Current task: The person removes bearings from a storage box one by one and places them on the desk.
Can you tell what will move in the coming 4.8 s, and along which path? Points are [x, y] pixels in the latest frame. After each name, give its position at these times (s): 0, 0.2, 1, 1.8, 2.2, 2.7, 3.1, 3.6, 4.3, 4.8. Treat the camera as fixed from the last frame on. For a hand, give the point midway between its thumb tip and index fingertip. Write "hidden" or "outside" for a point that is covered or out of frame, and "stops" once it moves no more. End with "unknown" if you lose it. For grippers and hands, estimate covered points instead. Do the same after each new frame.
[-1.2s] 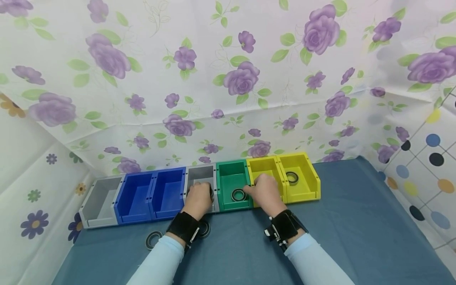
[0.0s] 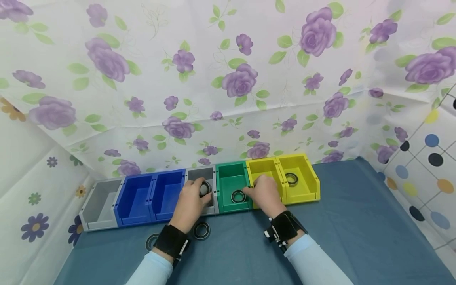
black and silver ring bearing: [204, 188] [202, 188] [207, 193] [218, 207] [224, 216] [228, 224] stops
left hand: [207, 185] [205, 184] [211, 189] [223, 204] [228, 212] [231, 219] [231, 223] [231, 224] [231, 224] [216, 197]

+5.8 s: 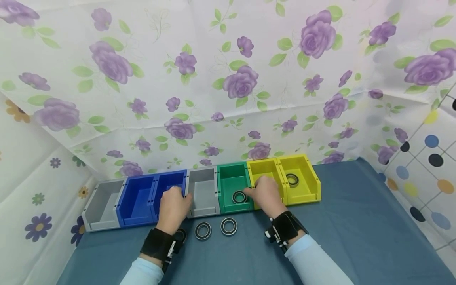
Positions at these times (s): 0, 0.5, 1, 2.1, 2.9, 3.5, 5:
black and silver ring bearing: [239, 197] [239, 197] [239, 197] hidden hidden hidden [248, 215]
right hand: [247, 191] [246, 192] [244, 189] [226, 197] [226, 189] [225, 195] [238, 212]

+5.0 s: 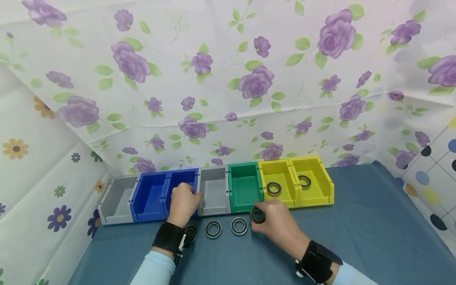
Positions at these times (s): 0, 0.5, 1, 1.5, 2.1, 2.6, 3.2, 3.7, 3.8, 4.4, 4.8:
right hand: [250, 212] [252, 220] [253, 223] [253, 223] [264, 188] [268, 182] [267, 187] [266, 187] [267, 188] stops

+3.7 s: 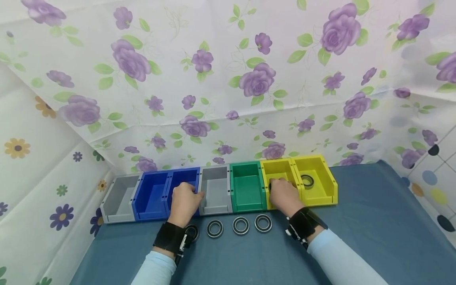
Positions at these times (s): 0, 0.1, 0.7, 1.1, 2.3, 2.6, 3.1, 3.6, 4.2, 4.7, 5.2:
black and silver ring bearing: [271, 188] [271, 187] [272, 192] [275, 190] [284, 201] [283, 207] [282, 219] stops
right hand: [268, 187] [269, 188] [270, 191] [268, 191] [274, 199] [274, 205] [273, 217] [272, 220] [272, 220] [272, 212] [294, 171]

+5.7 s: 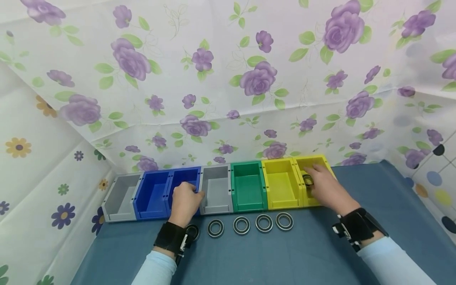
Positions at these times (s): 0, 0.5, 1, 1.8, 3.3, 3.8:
black and silver ring bearing: [308, 180] [307, 181] [307, 183] [307, 185] [315, 200] hidden
right hand: [304, 176] [300, 179] [300, 180] [304, 186] [304, 198] unknown

